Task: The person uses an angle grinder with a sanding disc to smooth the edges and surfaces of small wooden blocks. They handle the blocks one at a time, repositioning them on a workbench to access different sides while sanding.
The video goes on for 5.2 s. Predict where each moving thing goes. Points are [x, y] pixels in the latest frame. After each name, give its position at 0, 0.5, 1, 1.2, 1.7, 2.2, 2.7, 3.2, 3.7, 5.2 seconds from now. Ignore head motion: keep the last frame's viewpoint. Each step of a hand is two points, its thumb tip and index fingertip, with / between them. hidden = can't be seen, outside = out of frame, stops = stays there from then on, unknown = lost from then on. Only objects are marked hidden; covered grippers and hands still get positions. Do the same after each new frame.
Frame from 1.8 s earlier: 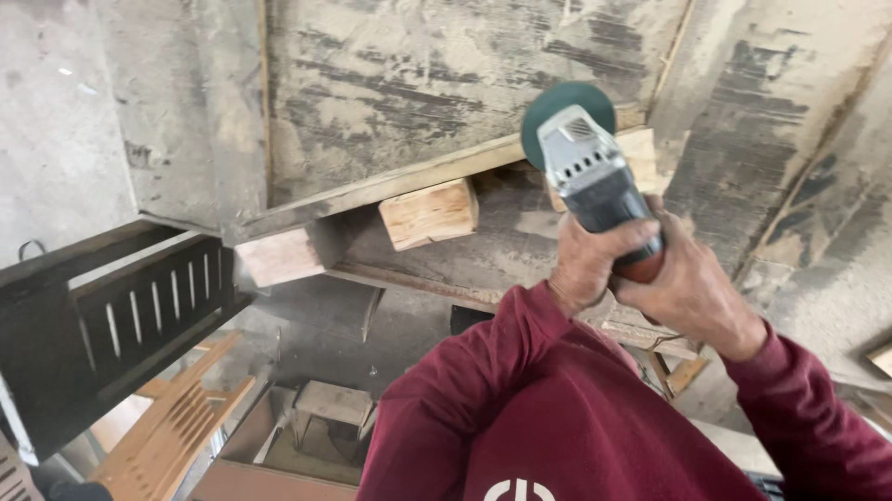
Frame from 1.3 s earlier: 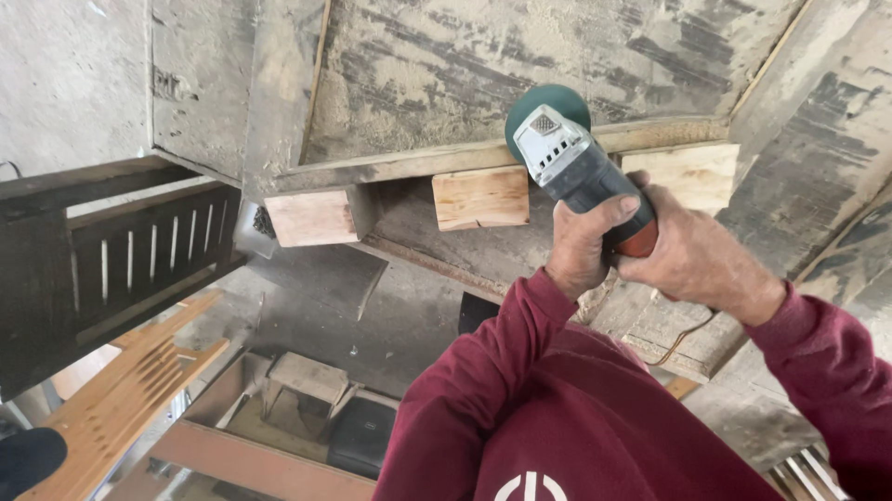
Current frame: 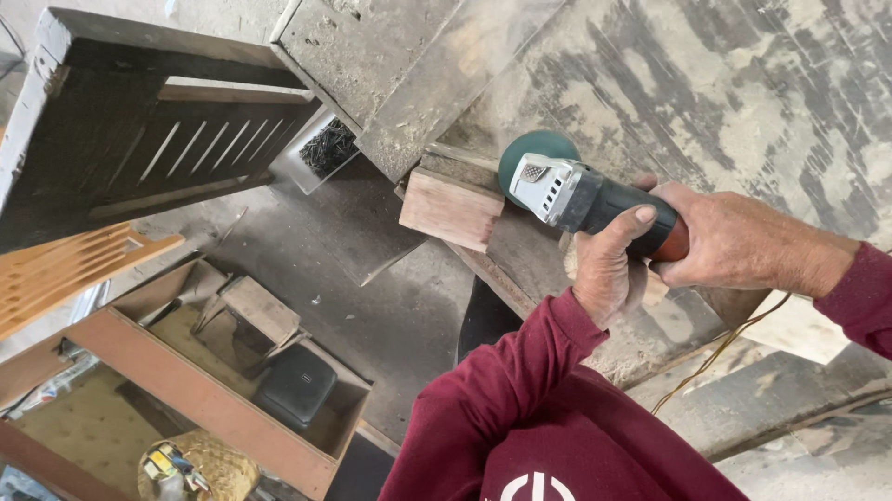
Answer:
angle grinder with green sanding disc: [596, 203] [548, 188] [526, 190] [522, 189] [527, 190] [663, 191] [708, 203] [737, 225] [813, 290] [817, 305]
left hand: [647, 213]/[643, 184] [586, 189]/[581, 157] [560, 189]/[562, 156] [556, 190]/[557, 157] [562, 188]/[566, 157] [720, 209]/[719, 186] [775, 224]/[753, 203] [813, 244]/[797, 216] [829, 353]/[822, 326] [805, 329]/[773, 309]
right hand: [663, 279]/[654, 204] [608, 253]/[599, 183] [587, 253]/[573, 173] [587, 253]/[573, 175] [588, 255]/[581, 183] [720, 280]/[727, 214] [758, 293]/[769, 215] [793, 316]/[793, 225] [719, 353]/[756, 321] [763, 285]/[764, 283]

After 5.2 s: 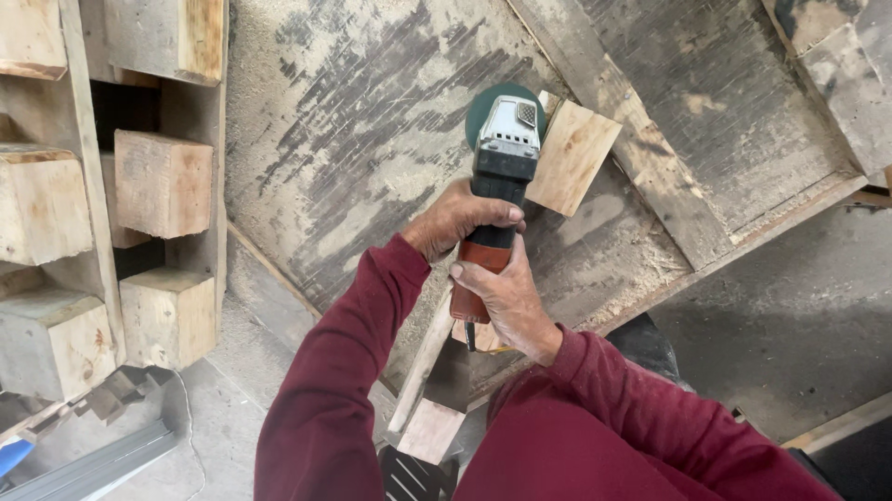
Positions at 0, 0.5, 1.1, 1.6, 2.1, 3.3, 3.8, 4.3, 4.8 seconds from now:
angle grinder with green sanding disc: [499, 188] [490, 201] [504, 171] [500, 204] [481, 246] [460, 270] [483, 265] [563, 238] [559, 235]
left hand: [511, 214]/[516, 206] [505, 227]/[506, 215] [519, 203]/[518, 185] [514, 238]/[507, 229] [495, 276]/[489, 262] [480, 302]/[477, 284] [521, 293]/[516, 263] [603, 243]/[590, 223] [598, 232]/[579, 214]
right hand: [459, 266]/[482, 228] [450, 278]/[473, 238] [457, 246]/[477, 210] [453, 279]/[469, 244] [438, 321]/[455, 274] [434, 357]/[446, 309] [538, 346]/[516, 271] [624, 290]/[590, 213] [622, 276]/[582, 208]

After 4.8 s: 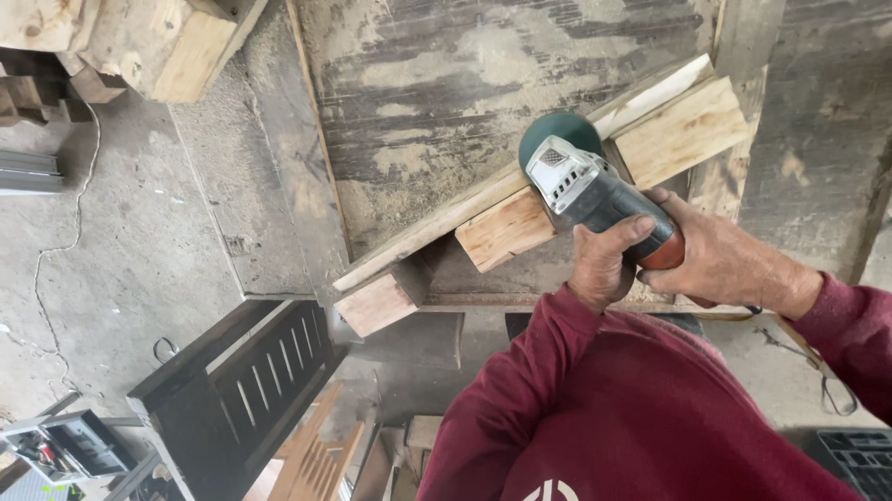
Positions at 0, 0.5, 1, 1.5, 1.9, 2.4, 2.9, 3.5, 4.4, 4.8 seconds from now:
angle grinder with green sanding disc: [606, 205] [633, 178] [775, 224] outside outside outside [842, 163] [784, 174] [734, 193] [802, 236]
wooden plank with three attached blocks: [503, 223] [503, 223] [503, 223] [503, 223] [503, 223] [503, 223] [503, 223] [532, 183] [490, 127] [505, 137]
left hand: [649, 224]/[639, 196] [678, 197]/[670, 171] [818, 265]/[783, 201] [824, 310]/[744, 212] [783, 294]/[789, 237] [785, 295]/[778, 237] [736, 302]/[754, 280] [549, 178]/[514, 146] [546, 154]/[482, 57] [605, 164]/[557, 97]
right hand: [639, 277]/[643, 193] [658, 262]/[670, 171] [726, 280]/[732, 252] [823, 219]/[805, 187] [841, 199]/[818, 174] [823, 196]/[809, 171] [792, 207]/[770, 195] [731, 225]/[744, 190] [675, 239]/[681, 210] [717, 265]/[730, 240]

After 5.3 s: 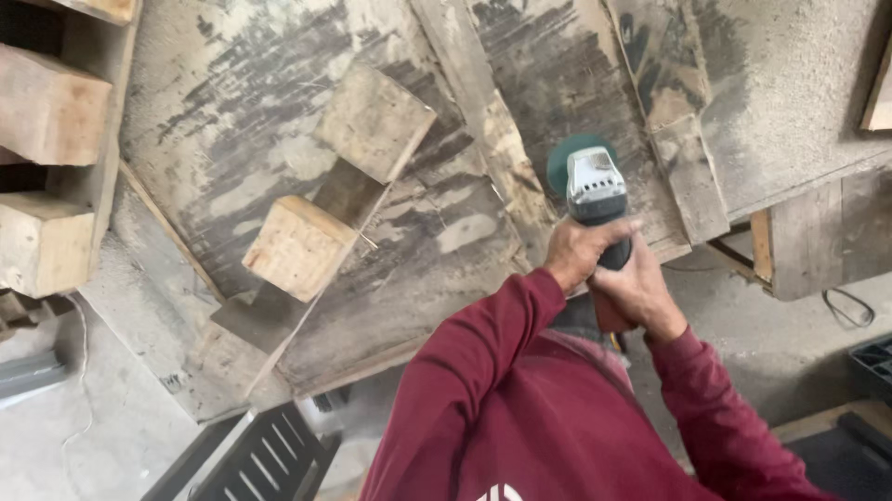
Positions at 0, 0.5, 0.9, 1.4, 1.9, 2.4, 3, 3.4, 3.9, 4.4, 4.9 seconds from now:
angle grinder with green sanding disc: [599, 220] [641, 181] [674, 158] [693, 122] [692, 111] [668, 112] [659, 148] [678, 179] stops
wooden plank with three attached blocks: [298, 248] [298, 248] [298, 248] [298, 248] [298, 248] [298, 248] [298, 248] [286, 261] [312, 249] [366, 201] [460, 218]
left hand: [631, 222]/[625, 213] [677, 187]/[661, 178] [712, 168]/[684, 162] [732, 126]/[694, 117] [732, 119]/[687, 117] [700, 123]/[656, 144] [348, 221]/[318, 212] [276, 239]/[226, 237] [218, 270]/[199, 266] [293, 181]/[259, 139] [438, 190]/[415, 144]
right hand: [586, 259]/[597, 225] [634, 227]/[654, 200] [657, 202]/[670, 185] [677, 162]/[688, 144] [678, 155]/[683, 138] [662, 149]/[670, 131] [646, 160]/[639, 172] [417, 230]/[410, 207] [226, 228]/[224, 219] [316, 170]/[325, 146] [463, 197]/[494, 180]

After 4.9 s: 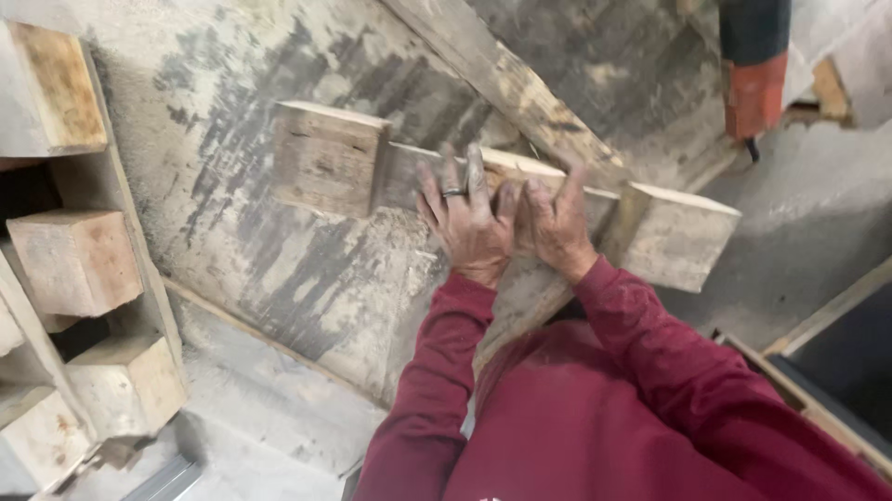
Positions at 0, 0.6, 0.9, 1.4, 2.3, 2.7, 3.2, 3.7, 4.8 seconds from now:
angle grinder with green sanding disc: [754, 31] [754, 31] [754, 31] [754, 31] [754, 31] [754, 31] [746, 26] [709, 17] [787, 309]
wooden plank with three attached blocks: [513, 198] [484, 166] [490, 161] [503, 184] [506, 159] [533, 172] [603, 171] [607, 169] [603, 179]
left hand: [510, 183]/[470, 147] [662, 194]/[626, 166] [677, 202]/[627, 183] [656, 230]/[644, 201] [558, 199]/[532, 127] [718, 268]/[732, 235] [817, 213]/[796, 173] [795, 214]/[793, 208] [766, 199]/[758, 198]
right hand: [530, 177]/[550, 144] [696, 178]/[697, 159] [698, 203]/[698, 191] [706, 242]/[689, 217] [715, 269]/[688, 242] [730, 259]/[729, 228] [747, 132]/[818, 85] [739, 64]/[802, 19] [835, 333]/[787, 301]

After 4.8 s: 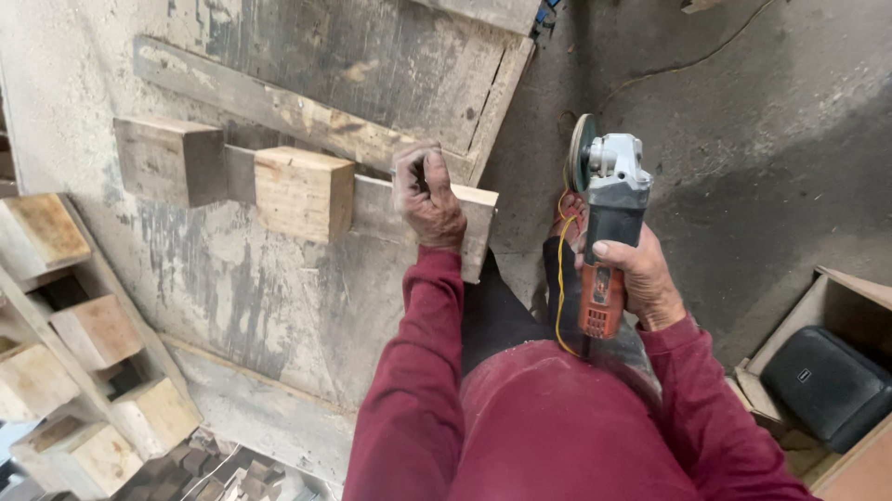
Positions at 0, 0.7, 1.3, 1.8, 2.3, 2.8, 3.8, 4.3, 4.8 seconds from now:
angle grinder with green sanding disc: [613, 225] [603, 267] [589, 274] [630, 258] [588, 277] [568, 283] [562, 259] [560, 268] [563, 257]
wooden plank with three attached blocks: [304, 193] [322, 184] [336, 168] [336, 168] [336, 168] [342, 152] [337, 149] [336, 154] [333, 156]
left hand: [433, 154]/[435, 152] [471, 277]/[494, 178] [525, 355]/[555, 290] [573, 360]/[602, 340] [503, 179]/[487, 151] [528, 154]/[488, 150] [513, 146]/[487, 147] [509, 145]/[490, 147] [502, 142]/[487, 146]
right hand: [599, 247]/[589, 221] [595, 295]/[590, 257] [576, 299]/[569, 277] [621, 276]/[623, 253] [582, 307]/[580, 281] [566, 312]/[562, 286] [564, 287]/[562, 266] [565, 294]/[558, 263] [564, 280]/[563, 255]

